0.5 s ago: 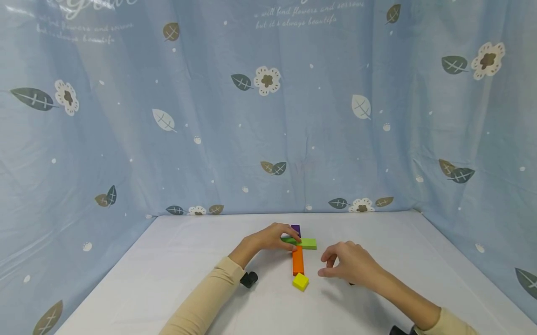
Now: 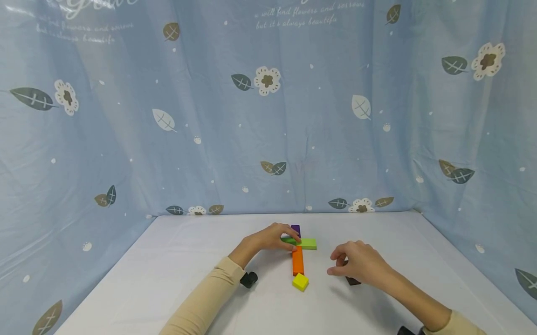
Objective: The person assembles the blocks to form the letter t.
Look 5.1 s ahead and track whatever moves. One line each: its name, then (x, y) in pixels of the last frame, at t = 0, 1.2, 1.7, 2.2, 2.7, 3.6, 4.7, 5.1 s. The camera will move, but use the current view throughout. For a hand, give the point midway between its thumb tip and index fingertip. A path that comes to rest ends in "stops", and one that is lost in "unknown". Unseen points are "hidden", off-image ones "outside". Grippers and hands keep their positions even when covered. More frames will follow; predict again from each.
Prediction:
dark brown rectangular block: (352, 279) (352, 279) (350, 272) (349, 272) (348, 271) (350, 270) (348, 266) (344, 266)
right hand: (330, 271) (347, 271) (350, 275) (350, 276) (351, 277) (355, 276) (352, 271) (348, 270)

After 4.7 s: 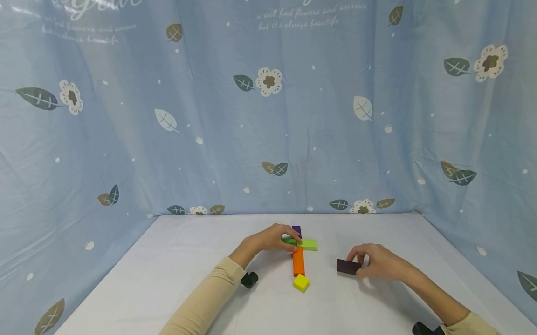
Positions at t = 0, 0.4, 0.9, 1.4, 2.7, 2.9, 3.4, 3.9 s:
dark brown rectangular block: (348, 267) (345, 266) (341, 268) (336, 270) (329, 276) (327, 277) (323, 280) (320, 281)
right hand: (352, 272) (349, 271) (344, 272) (340, 274) (332, 281) (331, 282) (326, 284) (324, 285)

